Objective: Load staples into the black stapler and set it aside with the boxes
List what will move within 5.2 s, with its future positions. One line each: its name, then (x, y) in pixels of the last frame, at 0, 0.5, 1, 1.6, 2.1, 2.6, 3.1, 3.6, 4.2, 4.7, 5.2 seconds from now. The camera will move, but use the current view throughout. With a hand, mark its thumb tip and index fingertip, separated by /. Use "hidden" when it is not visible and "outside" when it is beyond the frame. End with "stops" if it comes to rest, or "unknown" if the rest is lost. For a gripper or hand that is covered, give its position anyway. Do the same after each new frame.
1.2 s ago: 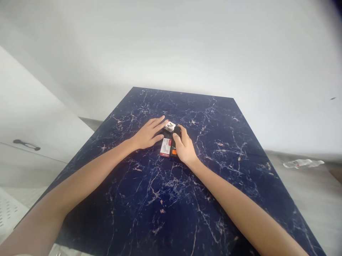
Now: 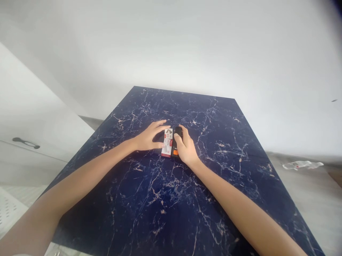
black stapler with orange button: (176, 142) (176, 143) (178, 141) (225, 140) (263, 157) (269, 158) (269, 158) (269, 158) (269, 158) (269, 158) (242, 153)
red and white staple box: (167, 148) (167, 147) (168, 147) (217, 142) (253, 159) stops
small white box with a printed picture: (168, 133) (169, 134) (170, 133) (215, 132) (248, 144) (245, 145) stops
left hand: (166, 146)/(171, 129) (164, 160)/(172, 130) (166, 159)/(173, 129) (217, 155)/(218, 128) (255, 176)/(253, 137) (189, 150)/(198, 140) (186, 153)/(197, 148) (186, 154)/(196, 149) (183, 152)/(191, 148) (182, 151)/(192, 149) (185, 151)/(188, 145)
right hand: (177, 134)/(178, 125) (178, 134)/(178, 125) (174, 137)/(179, 125) (222, 138)/(222, 124) (263, 145)/(273, 133) (180, 154)/(179, 136) (173, 154)/(169, 138) (172, 155)/(170, 137) (182, 155)/(170, 140) (182, 155)/(171, 139) (234, 126)/(237, 121)

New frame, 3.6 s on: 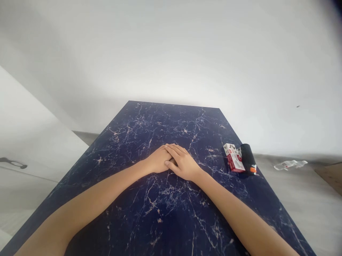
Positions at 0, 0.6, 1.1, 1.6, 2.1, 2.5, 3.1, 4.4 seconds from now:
black stapler with orange button: (248, 159) (248, 159) (248, 159) (225, 156) (203, 153) (187, 150) (138, 144) (138, 140)
red and white staple box: (236, 162) (236, 162) (236, 162) (236, 162) (203, 158) (178, 156) (128, 150) (130, 143)
small white box with a printed picture: (229, 149) (229, 149) (229, 149) (229, 149) (198, 146) (174, 143) (130, 139) (125, 134)
left hand: (179, 161)/(188, 155) (176, 159)/(184, 155) (176, 159)/(184, 156) (178, 159)/(181, 153) (177, 159)/(181, 153) (156, 158)/(161, 152) (132, 157)/(133, 143) (133, 154)/(137, 148)
right hand: (166, 163)/(163, 146) (175, 163)/(164, 149) (175, 162)/(164, 148) (218, 133)/(221, 129) unknown

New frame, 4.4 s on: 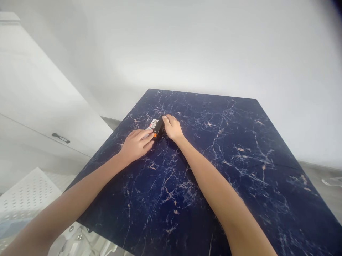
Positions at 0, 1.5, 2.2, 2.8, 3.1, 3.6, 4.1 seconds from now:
black stapler with orange button: (158, 129) (137, 128) (139, 127) stops
red and white staple box: (150, 131) hidden hidden hidden hidden (130, 122) (152, 139)
left hand: (152, 142)/(155, 136) (136, 132)/(136, 124) (139, 133)/(139, 127) (143, 135)/(140, 129) (138, 130)/(139, 126) (128, 124)/(127, 120) (149, 144)/(150, 143)
right hand: (164, 116)/(162, 123) (164, 131)/(154, 129) (165, 123)/(166, 123) (160, 125)/(160, 119) (156, 123)/(157, 117) (162, 117)/(160, 114) (159, 130)/(154, 127)

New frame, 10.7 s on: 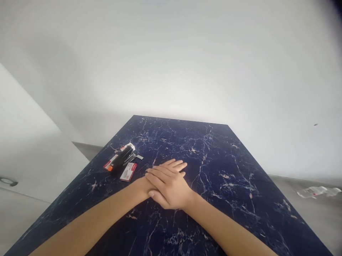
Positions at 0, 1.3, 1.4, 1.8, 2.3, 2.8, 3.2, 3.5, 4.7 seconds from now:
black stapler with orange button: (121, 160) (131, 167) (136, 173) (162, 184) (164, 184) (164, 185) (164, 182) stops
red and white staple box: (128, 171) (133, 182) (138, 188) (151, 206) stops
small white box with a printed picture: (130, 146) (143, 154) (149, 158) (171, 170) (178, 171) stops
strip of metal staples: (139, 157) (150, 163) (155, 165) hidden hidden hidden hidden hidden (190, 179)
right hand: (151, 192)/(146, 176) (157, 174)/(153, 161) (159, 171)/(154, 160) (179, 162)/(173, 162) (176, 191)/(170, 181) (194, 190)/(189, 188) (193, 188)/(190, 173) (194, 186)/(188, 181) (194, 179)/(189, 177)

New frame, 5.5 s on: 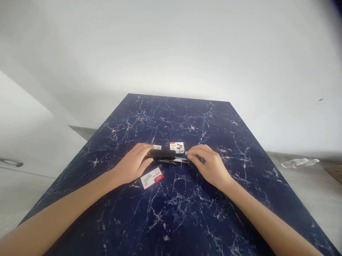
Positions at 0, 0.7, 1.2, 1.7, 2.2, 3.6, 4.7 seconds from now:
black stapler with orange button: (162, 156) (163, 156) (163, 157) (163, 159) (166, 162) (178, 177) (177, 181)
red and white staple box: (156, 147) (156, 147) (156, 147) (156, 147) (156, 147) (164, 180) (166, 184)
red and white staple box: (152, 178) (152, 178) (152, 178) (152, 178) (152, 178) (180, 220) (159, 178)
left hand: (150, 158)/(155, 150) (151, 158)/(155, 150) (150, 158)/(155, 150) (153, 161)/(158, 151) (159, 167)/(164, 156) (177, 234)/(178, 218) (157, 188)/(169, 174)
right hand: (191, 155)/(187, 156) (185, 161)/(182, 163) (184, 165)/(186, 162) (175, 181)/(180, 178) (177, 181)/(183, 182) (189, 157)/(185, 153) (190, 158)/(182, 155)

